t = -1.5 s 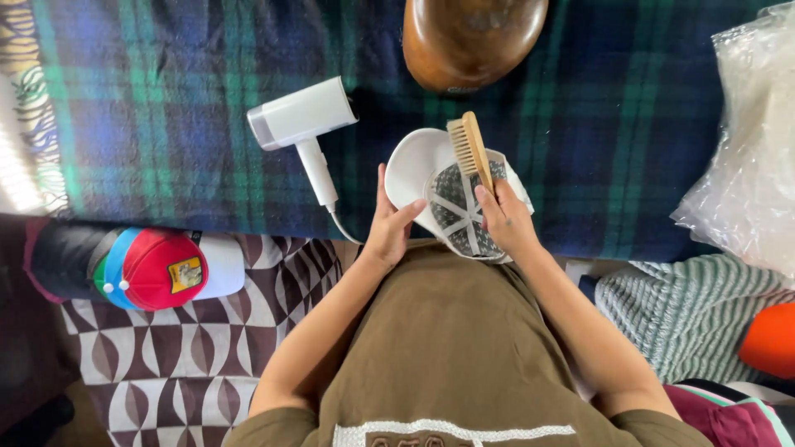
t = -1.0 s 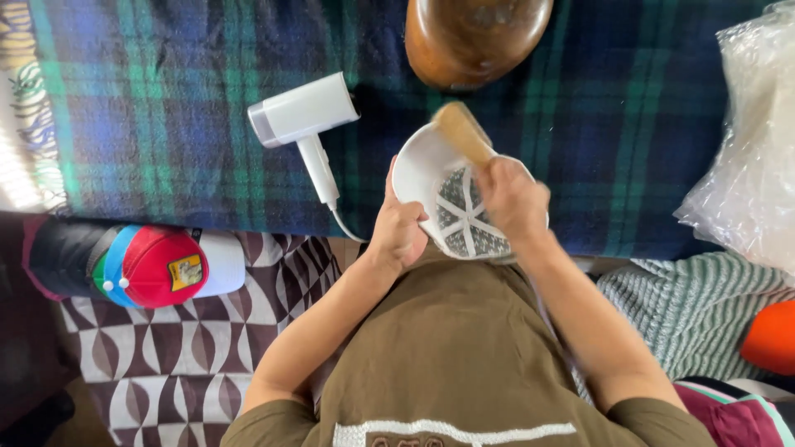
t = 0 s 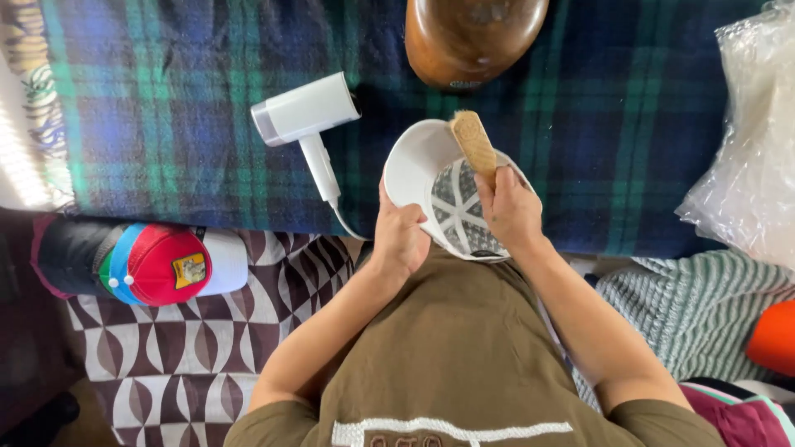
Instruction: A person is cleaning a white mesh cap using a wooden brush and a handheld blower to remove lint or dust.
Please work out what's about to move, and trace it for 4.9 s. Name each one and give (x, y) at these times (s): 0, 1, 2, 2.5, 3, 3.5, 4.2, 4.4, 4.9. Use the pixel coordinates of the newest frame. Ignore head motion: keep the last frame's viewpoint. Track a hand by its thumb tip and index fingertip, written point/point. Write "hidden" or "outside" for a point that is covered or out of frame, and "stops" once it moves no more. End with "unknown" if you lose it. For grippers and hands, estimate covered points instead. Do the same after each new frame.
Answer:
white mesh cap: (455, 191) (465, 188) (471, 177) (456, 182) (464, 188) (493, 172) (503, 148) (502, 140) (481, 147)
wooden brush: (476, 148) (421, 191) (430, 184) (495, 133) (470, 142) (527, 85) (509, 216) (473, 216) (532, 184)
left hand: (431, 223)/(392, 162) (422, 221)/(391, 163) (432, 215)/(393, 153) (421, 216)/(381, 156) (428, 217)/(395, 160) (436, 215)/(423, 177) (434, 193)/(437, 153) (420, 188)/(424, 150) (423, 200)/(417, 164)
right hand: (477, 181)/(498, 184) (435, 214)/(444, 198) (441, 212)/(457, 201) (496, 166)/(503, 172) (472, 181)/(485, 183) (473, 131)/(504, 137) (527, 251)/(533, 232) (489, 248)/(498, 235) (542, 221)/(547, 212)

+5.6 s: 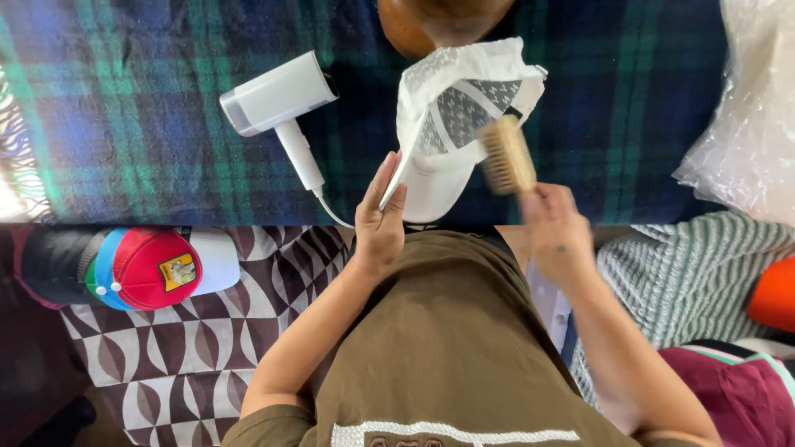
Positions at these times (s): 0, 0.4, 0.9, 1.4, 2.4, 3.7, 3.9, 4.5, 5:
white mesh cap: (460, 122) (455, 119) (456, 120) (457, 129) (448, 133) (432, 116) (430, 116) (434, 119) (436, 107)
wooden brush: (509, 159) (466, 153) (454, 163) (462, 157) (534, 28) (481, 142) (445, 177) (443, 146) (455, 169)
left hand: (401, 188)/(389, 156) (395, 181)/(392, 156) (393, 185)/(393, 165) (393, 172)/(396, 155) (424, 188)/(377, 94) (393, 142)/(374, 117) (394, 139)/(377, 113) (394, 150)/(380, 125) (393, 123)/(378, 89)
right hand: (530, 194)/(537, 191) (486, 186)/(493, 183) (468, 184)/(474, 193) (479, 192)/(483, 185) (485, 74)/(520, 75) (499, 187)/(510, 172) (467, 205)/(472, 195) (467, 192)/(475, 180) (475, 198)/(478, 187)

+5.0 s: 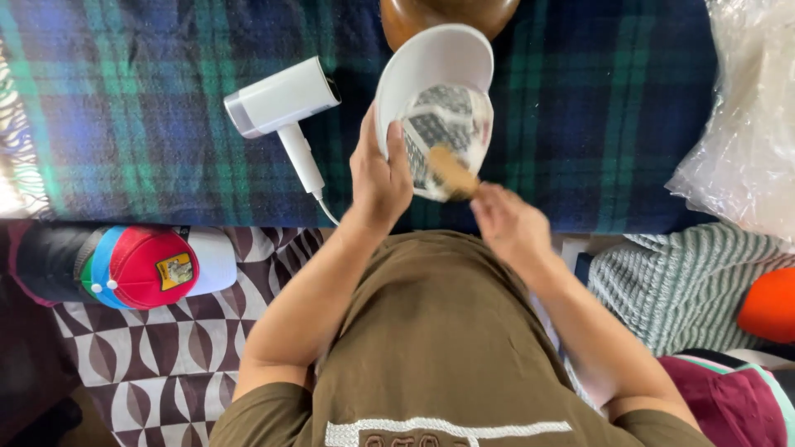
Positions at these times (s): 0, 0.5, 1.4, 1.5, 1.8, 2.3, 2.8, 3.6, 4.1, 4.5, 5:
white mesh cap: (439, 112) (458, 125) (450, 114) (445, 120) (447, 121) (448, 120) (452, 136) (434, 145) (453, 130) (479, 100) (427, 113)
wooden brush: (455, 174) (468, 138) (478, 153) (468, 157) (472, 154) (606, 111) (476, 149) (447, 181) (472, 143) (466, 178) (470, 135)
left hand: (396, 127)/(383, 94) (436, 110)/(438, 76) (403, 134)/(392, 96) (402, 143)/(391, 105) (403, 143)/(396, 107) (408, 84)/(416, 65) (430, 80)/(442, 77) (426, 79)/(439, 77) (449, 69)/(452, 74) (430, 92)/(430, 54) (381, 131)/(354, 107)
right hand: (474, 202)/(477, 192) (495, 170)/(495, 145) (505, 197)/(507, 184) (488, 208)/(491, 193) (491, 198)/(496, 184) (555, 160)/(584, 169) (513, 177)/(508, 150) (496, 205)/(494, 197) (510, 178)/(504, 151) (502, 209)/(495, 178) (496, 184)/(497, 163)

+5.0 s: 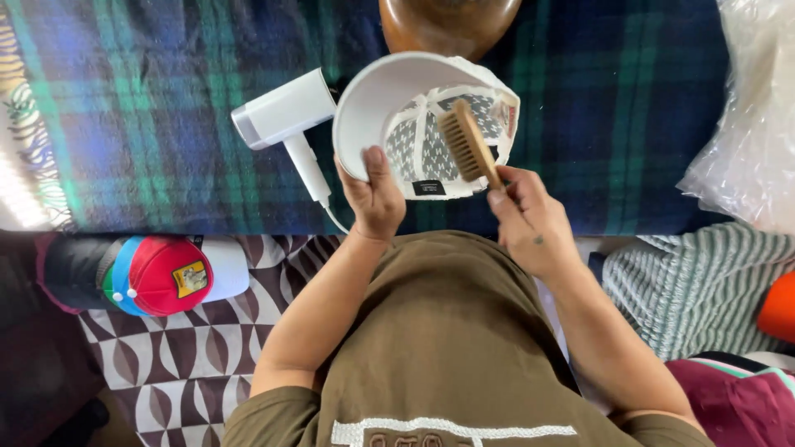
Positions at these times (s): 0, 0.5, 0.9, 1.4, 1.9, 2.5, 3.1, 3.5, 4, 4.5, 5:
white mesh cap: (425, 125) (446, 129) (443, 120) (433, 105) (468, 124) (470, 122) (471, 135) (471, 137) (466, 137) (450, 132) (407, 132)
wooden brush: (470, 144) (428, 158) (424, 160) (477, 153) (450, 200) (465, 159) (449, 199) (460, 162) (463, 193) (496, 141) (568, 147)
left hand: (380, 144)/(352, 122) (401, 156)/(378, 135) (396, 149)/(372, 123) (382, 123)/(358, 90) (436, 109)/(435, 59) (435, 123)/(434, 74) (434, 125)/(436, 81) (428, 126)/(432, 85) (411, 128)/(404, 89) (395, 157)/(369, 130) (353, 139)/(320, 132)
right hand: (496, 193)/(497, 171) (442, 200)/(449, 179) (441, 203)/(444, 179) (498, 194)/(500, 173) (479, 214)/(460, 203) (490, 185)/(480, 173) (482, 220)/(465, 203) (499, 196)/(493, 190) (491, 216)/(492, 204) (500, 188)/(512, 165) (535, 191)/(556, 199)

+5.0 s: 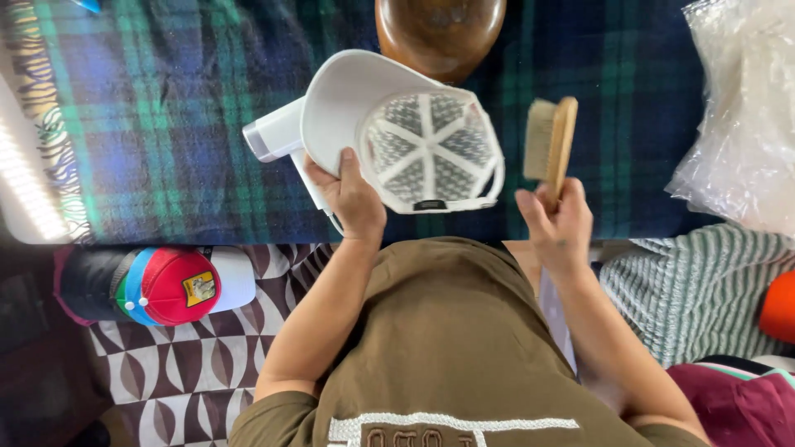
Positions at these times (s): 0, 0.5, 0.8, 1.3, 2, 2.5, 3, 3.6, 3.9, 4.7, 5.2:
white mesh cap: (404, 137) (442, 178) (443, 154) (439, 161) (445, 158) (441, 152) (442, 160) (433, 166) (436, 169) (432, 183) (428, 130)
wooden brush: (554, 149) (543, 100) (488, 158) (490, 145) (485, 143) (437, 177) (487, 139) (475, 156) (473, 156) (540, 126) (530, 50)
left hand: (354, 144)/(325, 138) (383, 196)/(372, 182) (388, 188)/(381, 183) (386, 201)/(385, 197) (392, 200)/(391, 193) (391, 194)/(387, 183) (393, 194)/(390, 181) (382, 191)/(382, 178) (387, 191)/(385, 178) (367, 176)/(369, 162) (366, 115)/(384, 65)
right hand: (525, 191)/(546, 198) (532, 147)/(545, 148) (507, 198)/(515, 178) (493, 172)/(502, 153) (496, 183)/(499, 161) (464, 206)/(470, 197) (507, 180)/(505, 157) (503, 181)/(499, 169) (506, 182)/(508, 186) (533, 172)/(566, 173) (493, 116)/(526, 115)

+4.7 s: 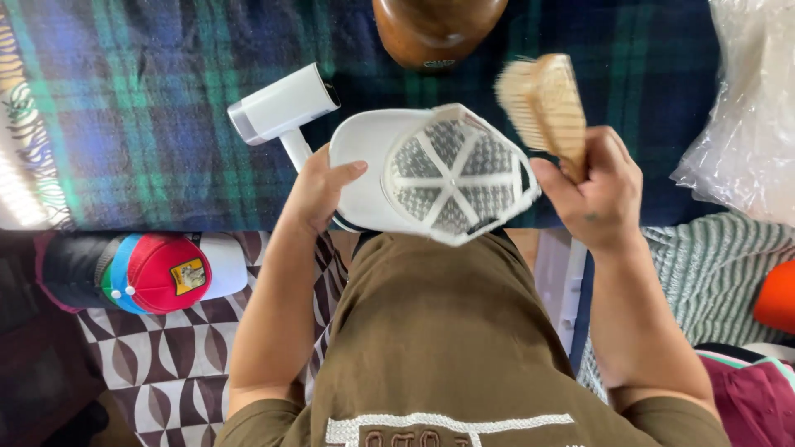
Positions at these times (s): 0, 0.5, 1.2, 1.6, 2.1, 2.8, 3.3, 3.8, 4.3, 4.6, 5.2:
white mesh cap: (432, 171) (429, 116) (450, 138) (453, 130) (441, 140) (408, 179) (430, 172) (422, 166) (417, 144) (427, 143) (412, 148)
wooden brush: (550, 112) (543, 28) (438, 174) (423, 213) (457, 141) (482, 229) (549, 24) (510, 54) (499, 53) (532, 23) (561, 74)
left hand: (364, 164)/(366, 148) (363, 100)/(383, 43) (438, 88)/(440, 102) (443, 85)/(444, 81) (433, 88)/(436, 84) (366, 128)/(374, 113) (392, 149)/(390, 119) (400, 145)/(404, 125) (373, 166)/(384, 153) (370, 167)/(384, 157) (359, 159)/(379, 156)
right hand: (540, 162)/(575, 164) (500, 101)/(535, 100) (470, 202)/(473, 186) (449, 219)/(442, 202) (485, 170)/(487, 154) (503, 248)/(528, 229) (502, 121)/(529, 118) (485, 109)/(498, 124) (512, 99)/(535, 95) (539, 84)/(562, 106) (544, 117)/(560, 110)

